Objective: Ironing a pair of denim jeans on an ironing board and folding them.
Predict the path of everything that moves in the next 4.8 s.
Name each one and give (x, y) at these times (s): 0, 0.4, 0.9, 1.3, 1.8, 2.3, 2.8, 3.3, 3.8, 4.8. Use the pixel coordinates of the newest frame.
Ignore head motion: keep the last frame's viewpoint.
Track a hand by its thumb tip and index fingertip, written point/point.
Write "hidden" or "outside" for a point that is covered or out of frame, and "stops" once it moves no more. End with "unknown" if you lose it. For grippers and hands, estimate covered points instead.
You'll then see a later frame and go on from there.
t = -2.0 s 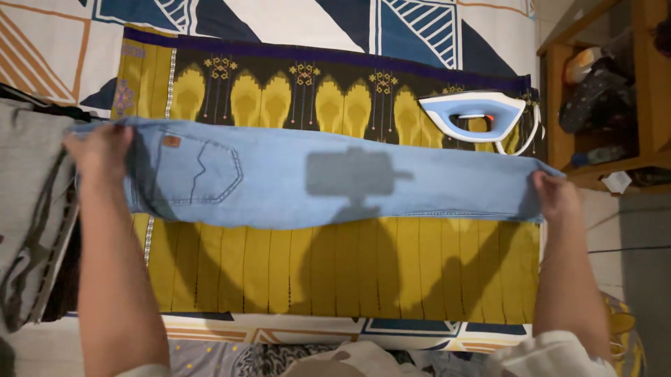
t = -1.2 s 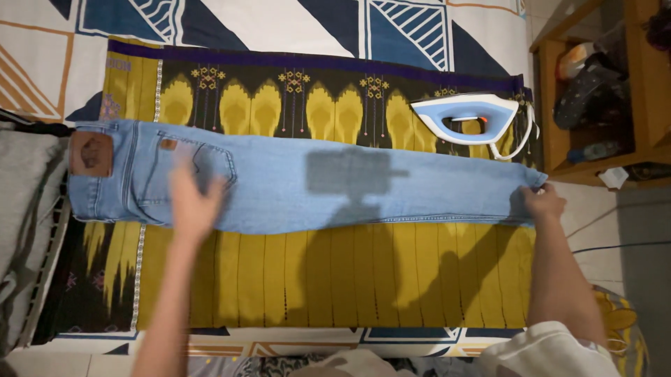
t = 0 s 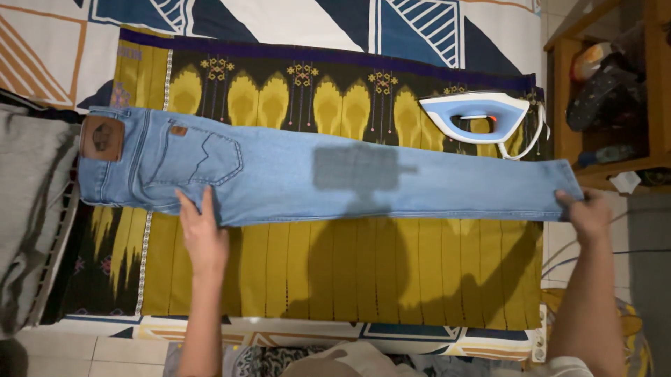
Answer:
light blue denim jeans: (315, 177) (329, 208) (315, 214) stops
blue and white clothes iron: (477, 115) (477, 115) (477, 115) (477, 115) (470, 119) (457, 143) (375, 213) (300, 197) (298, 196) (214, 235)
left hand: (215, 230)/(207, 187) (243, 279)/(246, 232) (254, 216)/(227, 190) (256, 216)/(221, 191) (316, 218)/(292, 179) (316, 220)/(292, 182) (274, 231)/(264, 208) (226, 254)/(168, 268) (178, 239)/(178, 241) (151, 240)/(150, 241)
right hand: (558, 194)/(572, 193) (566, 220)/(582, 216) (475, 201)/(502, 188) (466, 187)/(496, 173) (455, 144)/(456, 128) (470, 136)/(470, 128) (366, 219)/(374, 206) (280, 196)/(297, 188) (284, 192)/(302, 183) (212, 241)/(218, 220)

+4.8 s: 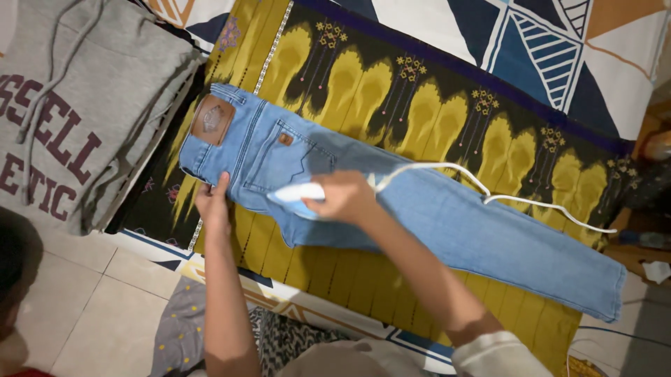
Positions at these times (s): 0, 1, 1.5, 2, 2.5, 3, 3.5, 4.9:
blue and white clothes iron: (315, 197) (286, 179) (346, 217) (318, 168) (335, 155) (454, 203) (344, 219) (569, 257)
left hand: (226, 174)/(221, 174) (221, 174)/(222, 176) (222, 176)/(222, 181) (217, 172)/(212, 191) (226, 174)/(225, 181) (216, 173)/(217, 177) (221, 170)/(222, 178) (279, 211)/(266, 216)
right hand: (304, 200)/(313, 182) (263, 180)/(284, 174) (329, 228)/(344, 217) (299, 170)/(312, 159) (315, 152)/(331, 145) (437, 206)/(451, 194) (325, 227)/(340, 214) (541, 246)/(556, 251)

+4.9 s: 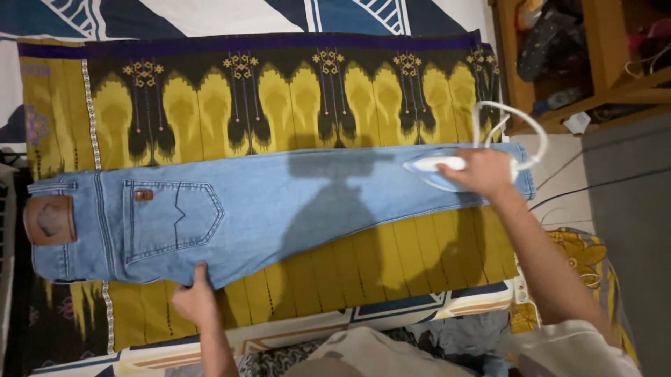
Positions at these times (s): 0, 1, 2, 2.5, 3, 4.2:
blue and white clothes iron: (457, 170) (474, 174) (379, 166) (449, 169) (304, 172) (430, 201)
left hand: (201, 263)/(194, 274) (197, 265)/(189, 260) stops
right hand: (438, 170)/(454, 167) (454, 174)/(470, 164) (356, 168)/(373, 161) (430, 166)/(445, 155) (273, 171)/(298, 167) (405, 207)/(422, 194)

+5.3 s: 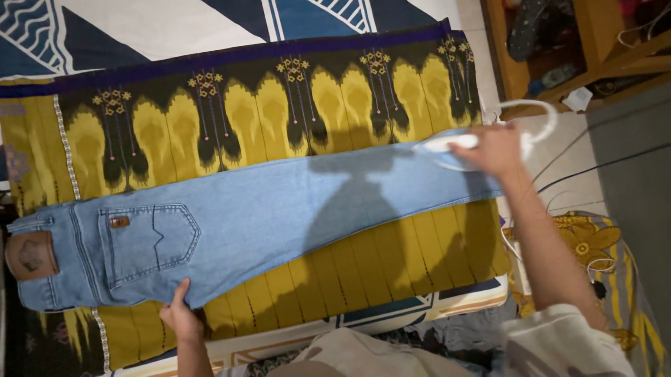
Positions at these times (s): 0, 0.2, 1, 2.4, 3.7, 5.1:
light blue denim jeans: (262, 217) (262, 217) (262, 217) (262, 217) (262, 217) (263, 197)
blue and white clothes iron: (470, 148) (482, 144) (269, 181) (413, 159) (424, 96) (425, 95)
left hand: (186, 281)/(179, 275) (187, 280)/(180, 275) (191, 279)/(185, 276) (179, 280)/(184, 279) (152, 205)/(134, 165) (118, 271)/(107, 254)
right hand: (447, 148)/(463, 137) (463, 137)/(485, 125) (236, 191)/(255, 178) (387, 158)/(405, 146) (416, 125)/(411, 109) (500, 169)/(496, 167)

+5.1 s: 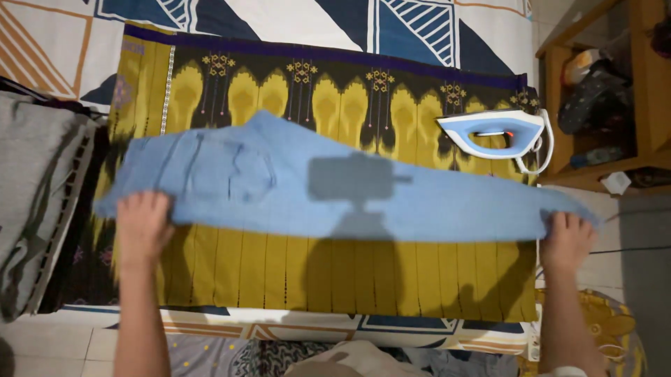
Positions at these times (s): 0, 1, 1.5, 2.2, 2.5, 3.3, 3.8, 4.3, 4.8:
light blue denim jeans: (325, 188) (322, 204) (306, 208) stops
blue and white clothes iron: (494, 133) (494, 133) (494, 133) (384, 182) (317, 212) (325, 228) (283, 211) (250, 195) (264, 177)
left hand: (167, 223)/(165, 204) (164, 244)/(164, 240) (185, 273)/(179, 264) (226, 244)/(228, 263) (220, 250)/(223, 263) (185, 252)/(184, 263) (181, 255)/(170, 265) (187, 255)/(177, 270) (185, 255)/(176, 272)
right hand: (554, 224)/(551, 220) (560, 229)/(565, 224) (475, 153)/(479, 146) (380, 186)/(388, 168) (303, 216)/(316, 202) (316, 240)/(328, 227) (271, 221)/(282, 202) (237, 205)/(254, 189) (246, 178)/(265, 168)

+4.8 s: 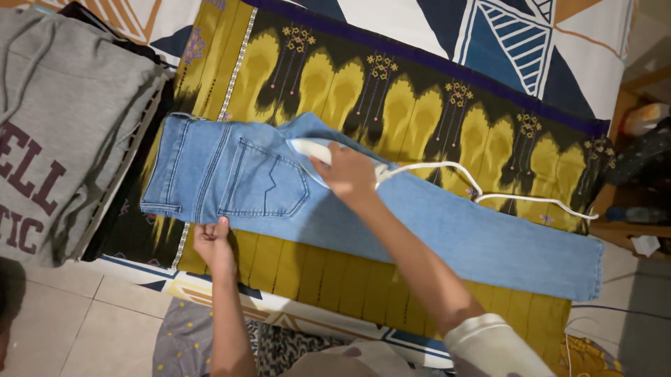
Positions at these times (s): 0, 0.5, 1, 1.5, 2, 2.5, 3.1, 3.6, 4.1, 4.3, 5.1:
blue and white clothes iron: (331, 162) (315, 163) (277, 167) (243, 168) (211, 163) (212, 180) (213, 189) (224, 160) (242, 151) (258, 170) (366, 165)
left hand: (224, 218)/(213, 232) (224, 218)/(215, 221) (224, 219)/(210, 219) (227, 219)/(212, 224) (228, 219)/(213, 219) (173, 227)/(173, 217) (147, 215)/(148, 199) (169, 202)/(157, 200) stops
right hand: (310, 159)/(329, 152) (298, 166)/(317, 158) (263, 163)/(288, 157) (240, 173)/(264, 163) (194, 158)/(221, 151) (195, 175)/(220, 163) (196, 198)/(220, 183) (206, 156)/(229, 141) (227, 149)/(250, 137) (240, 169)/(263, 160) (349, 160)/(370, 158)

